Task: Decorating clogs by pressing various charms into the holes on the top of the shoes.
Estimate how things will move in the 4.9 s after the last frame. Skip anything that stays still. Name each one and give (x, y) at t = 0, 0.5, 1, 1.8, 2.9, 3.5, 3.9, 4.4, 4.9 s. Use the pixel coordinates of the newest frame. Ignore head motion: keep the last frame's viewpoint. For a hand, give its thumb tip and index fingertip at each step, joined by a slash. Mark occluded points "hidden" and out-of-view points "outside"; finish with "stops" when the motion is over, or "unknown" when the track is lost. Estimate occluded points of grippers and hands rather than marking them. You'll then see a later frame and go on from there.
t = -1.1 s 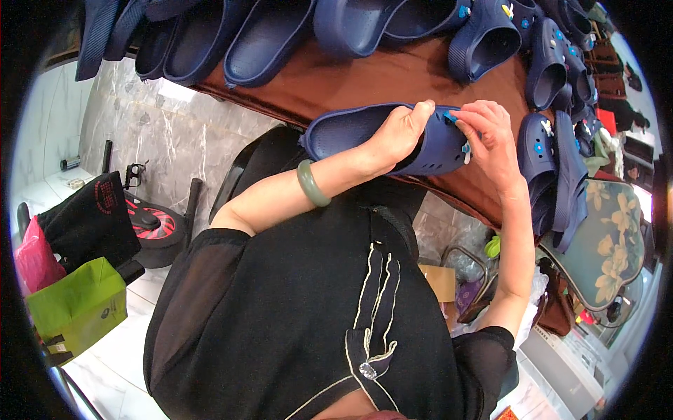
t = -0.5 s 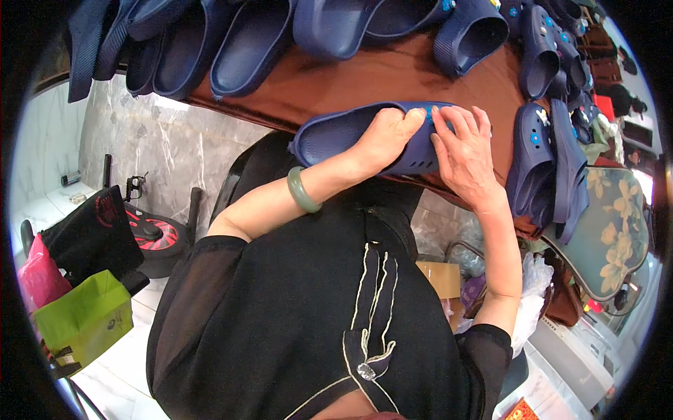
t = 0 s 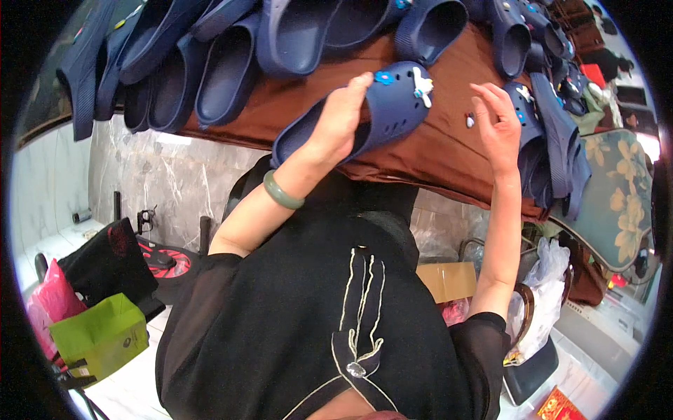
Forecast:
navy clog with white character charm: (355, 115) (362, 113) (359, 110) (355, 111) (355, 110) (357, 112) (367, 105) (366, 108) (365, 112)
small red charm: (467, 115) (467, 115) (441, 119) (385, 130) hidden hidden hidden hidden hidden
white heart charm: (470, 122) (470, 122) (470, 122) (470, 122) (470, 122) (404, 134) (402, 128) stops
left hand: (368, 76)/(392, 88) (363, 71)/(393, 87) (379, 122)/(378, 125) (376, 138)/(374, 131) (386, 130)/(375, 123) (386, 129)/(384, 117) (389, 127)/(386, 120) (379, 124)/(379, 114) (382, 133)/(386, 123)
right hand: (472, 102)/(471, 90) (463, 126)/(471, 116) (467, 111)/(471, 108) (386, 132)/(390, 126) (434, 136)/(436, 124) (405, 133)/(413, 119) (396, 134)/(407, 120) (380, 141)/(401, 118) (394, 130)/(403, 125)

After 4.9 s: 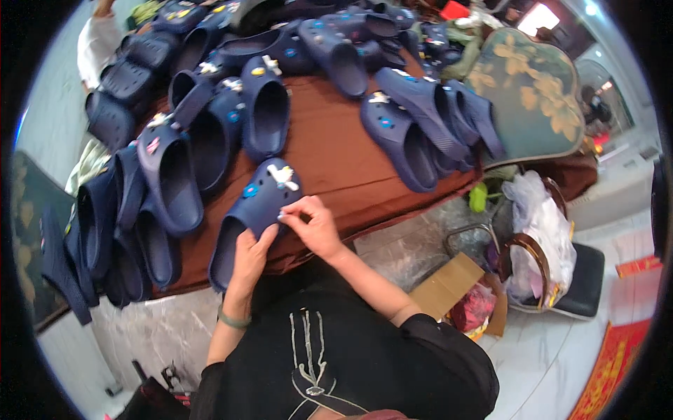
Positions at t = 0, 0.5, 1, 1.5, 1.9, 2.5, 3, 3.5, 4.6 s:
navy clog with white character charm: (252, 220) (248, 217) (317, 194) (317, 200) (324, 200) (323, 199) (322, 202) (391, 178) (472, 98)
blue flower charm: (250, 190) (247, 183) (298, 177) (300, 177) (308, 175) (306, 173) (304, 178) (393, 168) hidden
small red charm: hidden hidden (344, 203) (343, 189) (350, 189) (349, 188) (347, 191) hidden hidden
white heart charm: (281, 215) (276, 211) (344, 183) (330, 173) (339, 173) (336, 171) (335, 173) (428, 159) hidden
left hand: (272, 227)/(273, 216) (267, 213)/(272, 218) (337, 270)/(342, 251) (333, 377)/(378, 341) (526, 349)/(520, 316) (515, 369)/(514, 326) outside/(473, 355) (114, 357)/(225, 341) (226, 261)/(239, 255)
right hand: (283, 217)/(286, 209) (305, 199)/(299, 202) (324, 236)/(332, 199) (339, 227)/(339, 191) (337, 224)/(335, 189) (344, 226)/(342, 190) (339, 230)/(337, 192) (406, 210)/(408, 183) (492, 106)/(496, 112)

